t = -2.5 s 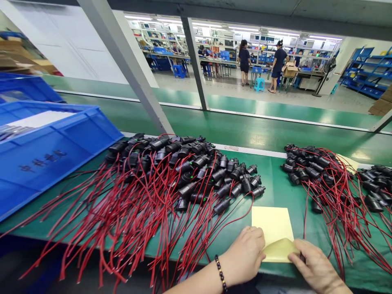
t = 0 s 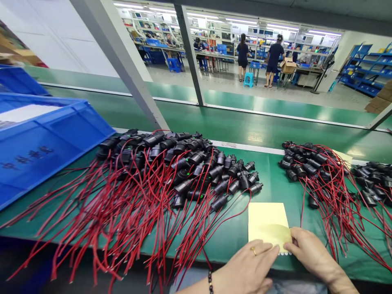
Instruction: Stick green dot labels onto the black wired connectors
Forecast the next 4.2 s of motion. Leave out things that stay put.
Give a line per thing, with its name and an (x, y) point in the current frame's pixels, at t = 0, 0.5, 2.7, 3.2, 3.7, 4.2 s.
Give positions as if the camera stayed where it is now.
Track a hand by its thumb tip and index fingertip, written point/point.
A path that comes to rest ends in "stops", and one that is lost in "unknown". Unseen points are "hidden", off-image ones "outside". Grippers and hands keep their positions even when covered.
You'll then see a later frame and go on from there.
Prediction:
yellow sheet of green dot labels: (268, 227) (268, 227) (282, 228) (279, 223) (275, 224) (275, 221)
left hand: (269, 279)/(279, 248) (265, 293)/(269, 250) unknown
right hand: (289, 243)/(290, 248) (289, 244)/(291, 248) (301, 196)/(303, 207) (284, 196)/(280, 198) (267, 200)/(267, 206) (269, 200)/(266, 203)

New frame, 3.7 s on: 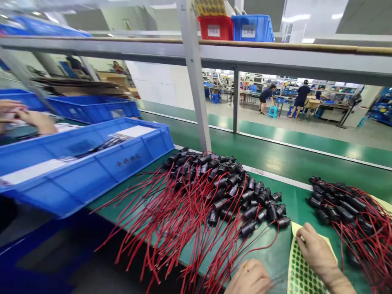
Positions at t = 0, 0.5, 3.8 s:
black connector with red wires: (247, 229) (251, 226) (281, 285)
left hand: (268, 289)/(268, 283) (244, 235)/(249, 221) outside/(284, 283)
right hand: (298, 235)/(296, 243) (299, 236)/(295, 239) (292, 287)/(288, 292)

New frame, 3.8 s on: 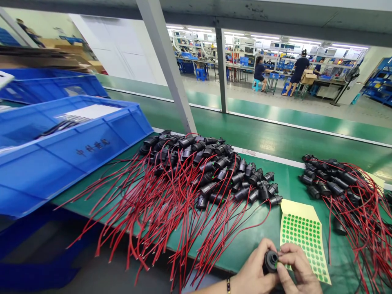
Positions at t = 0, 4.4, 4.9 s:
right hand: (281, 265)/(277, 267) (327, 194)/(328, 198) (316, 225)/(312, 224)

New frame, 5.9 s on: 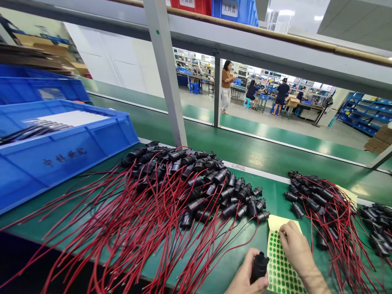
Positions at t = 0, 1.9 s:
black connector with red wires: (259, 268) (265, 283)
left hand: (266, 284)/(263, 264) outside/(269, 282)
right hand: (282, 231)/(280, 237) (278, 282)/outside

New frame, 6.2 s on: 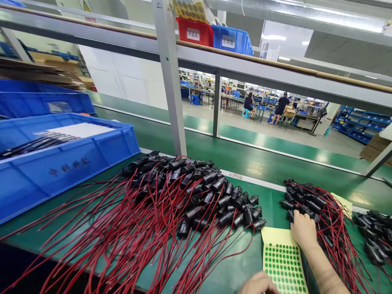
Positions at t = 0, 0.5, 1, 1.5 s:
black connector with red wires: (292, 216) (273, 270) (266, 275) (258, 281)
right hand: (296, 220)/(293, 216) (281, 268)/(278, 248) (280, 254)/(277, 257) (274, 245)/(272, 253)

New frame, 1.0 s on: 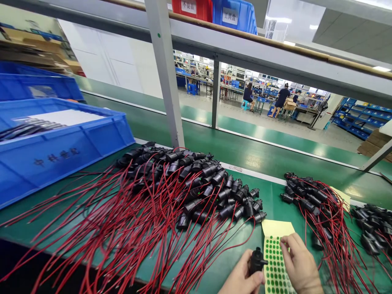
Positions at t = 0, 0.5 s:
black connector with red wires: (266, 267) (259, 272)
right hand: (281, 247)/(277, 249) (274, 238)/(272, 244)

